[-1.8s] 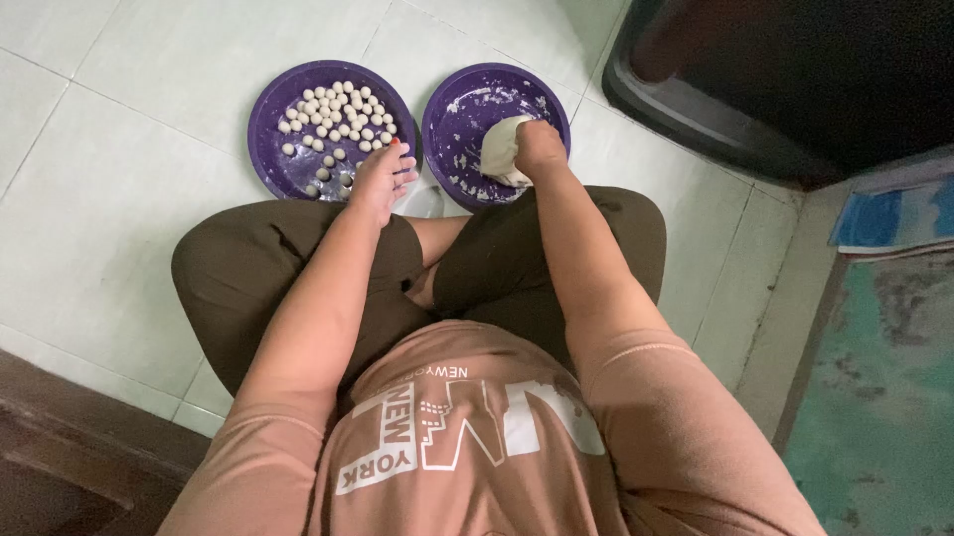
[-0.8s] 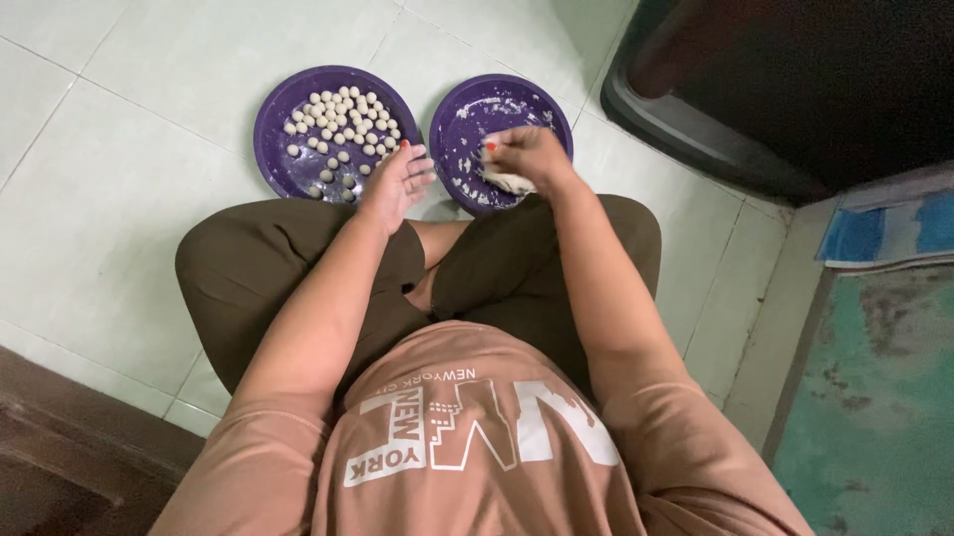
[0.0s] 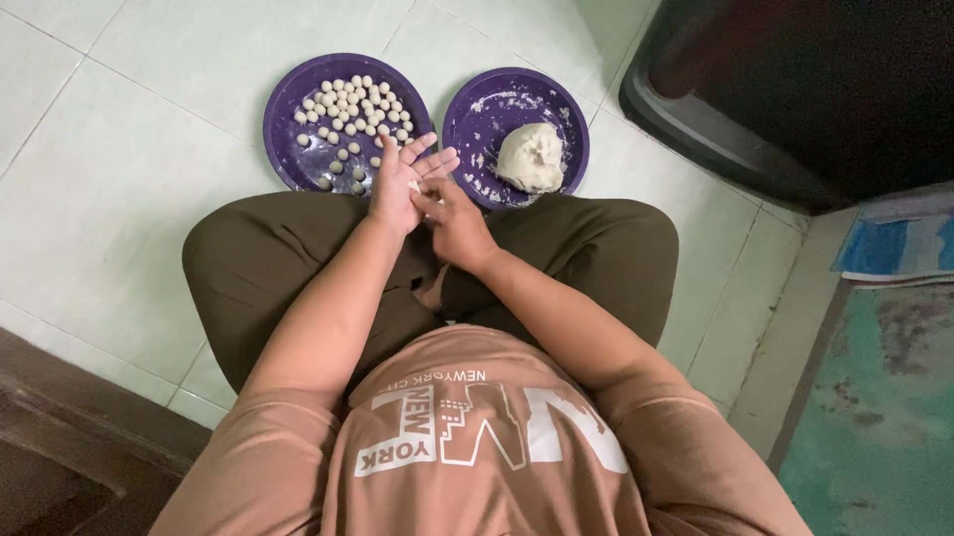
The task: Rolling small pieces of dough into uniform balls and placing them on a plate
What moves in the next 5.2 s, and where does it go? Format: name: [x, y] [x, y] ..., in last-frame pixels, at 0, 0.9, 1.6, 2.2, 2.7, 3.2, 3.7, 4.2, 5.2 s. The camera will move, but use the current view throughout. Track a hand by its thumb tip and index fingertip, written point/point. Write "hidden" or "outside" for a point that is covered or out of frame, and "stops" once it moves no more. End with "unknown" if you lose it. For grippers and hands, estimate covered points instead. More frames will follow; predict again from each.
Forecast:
left hand: [376, 135]/[432, 136] [413, 147]/[447, 136] [414, 158]/[443, 139] [427, 157]/[462, 145] [415, 159]/[443, 143] [402, 153]/[427, 126] [403, 153]/[426, 124] [418, 164]/[437, 137] [411, 159]/[434, 131]
right hand: [425, 211]/[404, 194] [457, 189]/[432, 129] unknown

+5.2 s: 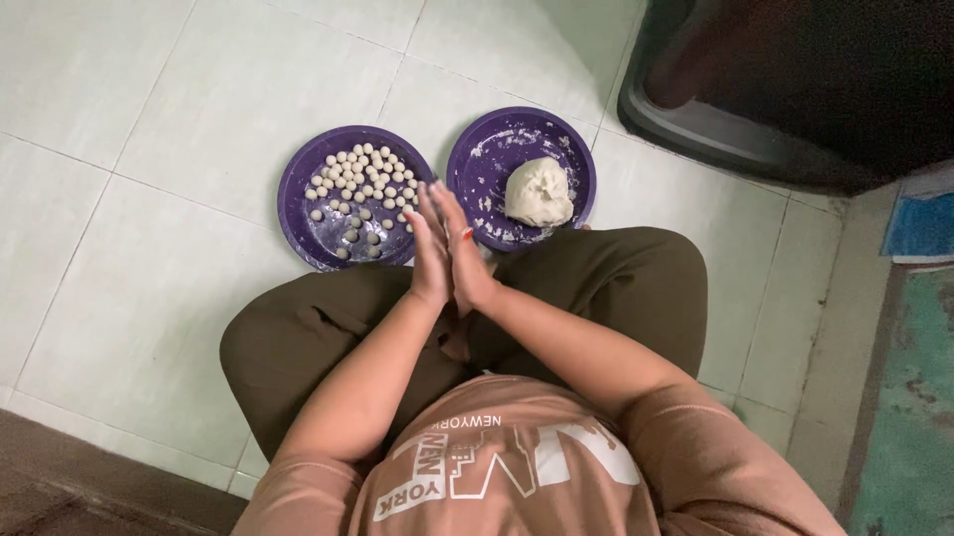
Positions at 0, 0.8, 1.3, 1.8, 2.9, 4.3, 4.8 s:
small white dough ball: hidden hidden hidden [454, 258] [449, 246] [371, 189] hidden
left hand: [404, 217]/[425, 183] [406, 213]/[430, 175] [395, 215]/[413, 175] [402, 217]/[419, 175] [406, 212]/[429, 181] [345, 161]/[368, 169] [342, 163]/[362, 170]
right hand: [469, 228]/[437, 187] [472, 222]/[441, 183] [476, 220]/[445, 183] [479, 207]/[448, 172] [476, 213]/[438, 175] [490, 200]/[487, 176] [512, 183]/[509, 166]

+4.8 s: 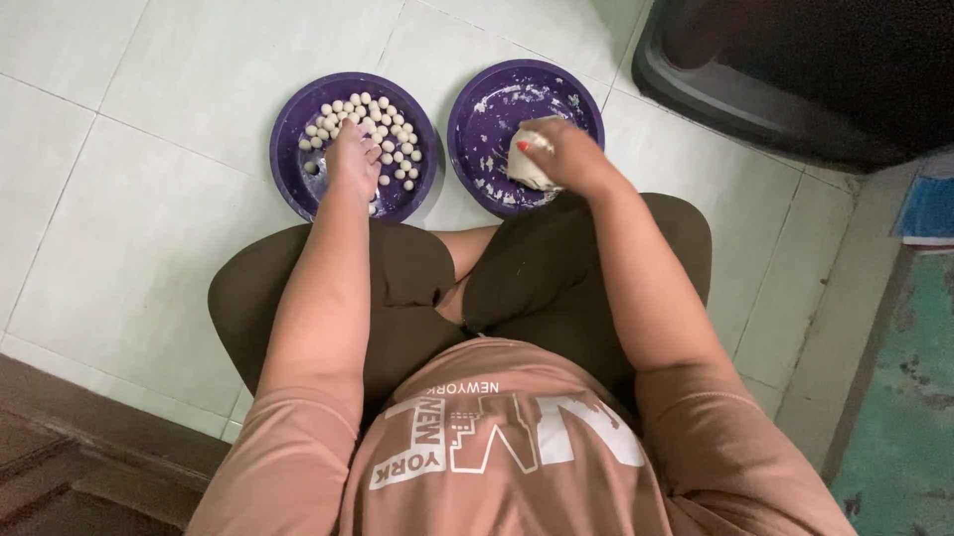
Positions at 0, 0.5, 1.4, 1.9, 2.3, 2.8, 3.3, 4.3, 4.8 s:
small white dough ball: hidden hidden hidden hidden hidden [475, 155] [398, 199] hidden hidden
left hand: [342, 118]/[363, 127] [351, 117]/[365, 128] [364, 123]/[378, 132] [371, 123]/[385, 130] [375, 121]/[388, 131] [400, 123]/[418, 129] [347, 149]/[412, 142] [401, 159]/[460, 160] [385, 167]/[435, 153]
right hand: [521, 146]/[518, 127] [552, 146]/[559, 122] [552, 154]/[563, 148] [560, 140]/[567, 142] [549, 158]/[566, 149] [492, 167]/[478, 156] [420, 231]/[399, 212] [424, 244]/[406, 172] [442, 234]/[426, 164]

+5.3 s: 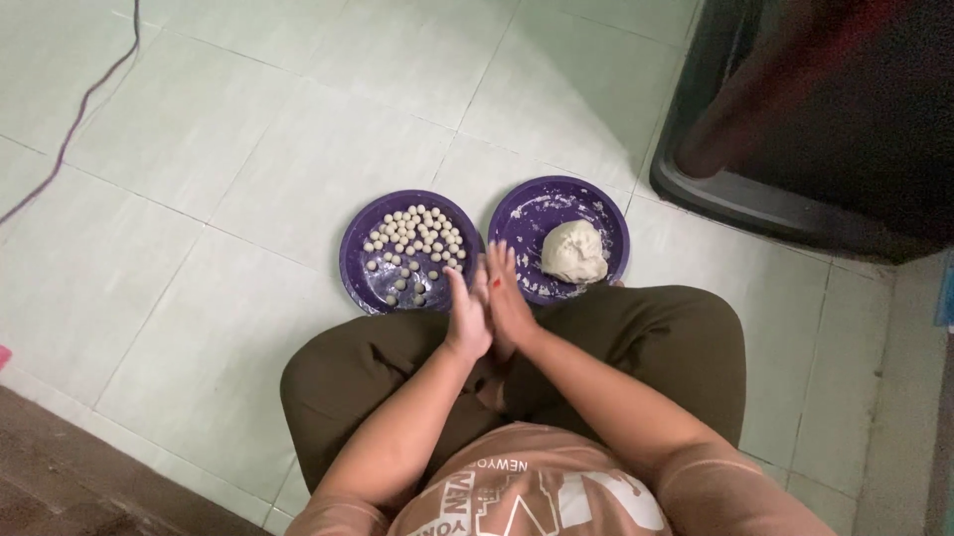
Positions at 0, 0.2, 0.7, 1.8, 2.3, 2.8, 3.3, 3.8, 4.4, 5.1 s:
left hand: [442, 273]/[483, 262] [443, 269]/[483, 258] [443, 271]/[480, 262] [455, 273]/[491, 268] [450, 271]/[486, 266] [453, 270]/[486, 266] [459, 274]/[492, 270] stops
right hand: [503, 276]/[492, 240] [482, 290]/[469, 242] [482, 295]/[474, 253] [492, 267]/[476, 233] [486, 283]/[468, 243] [495, 273]/[477, 242] [500, 258]/[482, 233] [495, 269]/[473, 232] [493, 270]/[475, 246] [504, 261]/[473, 229]

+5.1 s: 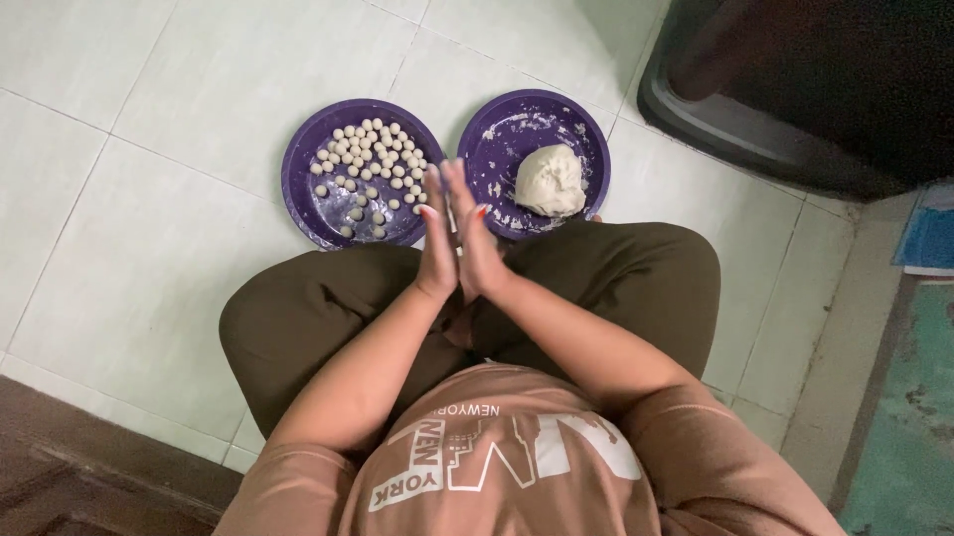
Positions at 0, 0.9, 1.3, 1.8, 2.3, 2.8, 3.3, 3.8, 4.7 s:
small white dough ball: [458, 249] [412, 199] hidden hidden hidden hidden hidden hidden hidden
left hand: [432, 201]/[464, 200] [362, 180]/[407, 169] [292, 165]/[325, 156] [267, 162]/[300, 134] [352, 151]/[384, 147] [359, 150]/[396, 150] [369, 152]/[404, 150] [374, 152]/[411, 154] [458, 175]/[458, 167]
right hand: [480, 197]/[443, 156] [472, 180]/[470, 143] [485, 175]/[473, 139] [550, 150]/[554, 127] [553, 193]/[556, 151] [547, 196]/[543, 165] [545, 191]/[547, 168] [548, 188]/[559, 172] [475, 194]/[462, 177]

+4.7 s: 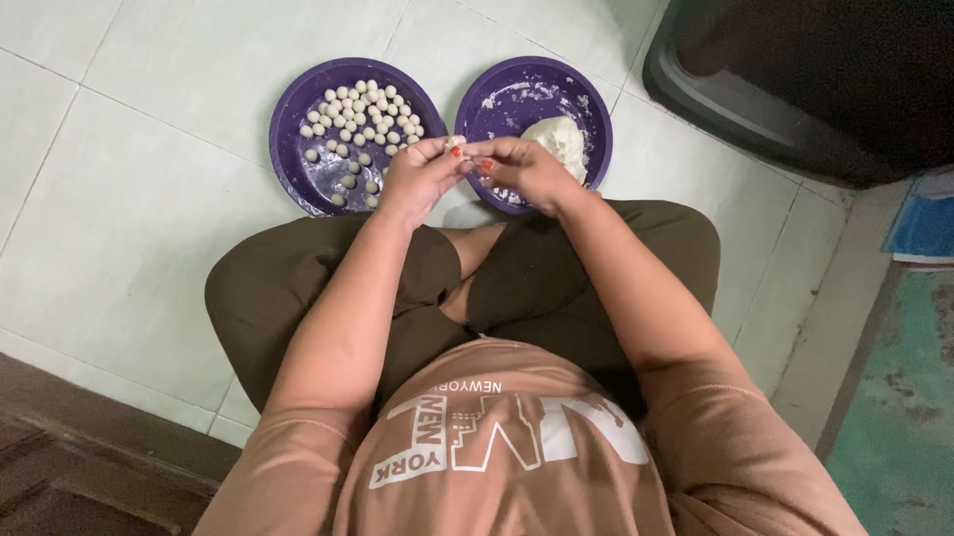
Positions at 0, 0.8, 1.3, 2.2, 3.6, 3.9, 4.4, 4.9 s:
small white dough piece: [456, 143] [470, 166] [471, 169] [470, 163] [449, 145] [455, 144] [454, 142] [468, 153]
left hand: [461, 147]/[460, 139] [470, 162]/[468, 136] [470, 168]/[464, 134] [468, 165]/[475, 144] [440, 129]/[447, 135] [442, 127]/[454, 136] [454, 136]/[456, 135] [465, 147]/[455, 116]
right hand: [479, 167]/[465, 149] [463, 177]/[464, 156] [461, 181]/[463, 158] [513, 132]/[516, 133] [547, 157]/[552, 150] [507, 141]/[508, 140] [464, 163]/[451, 152] [464, 167]/[467, 136]

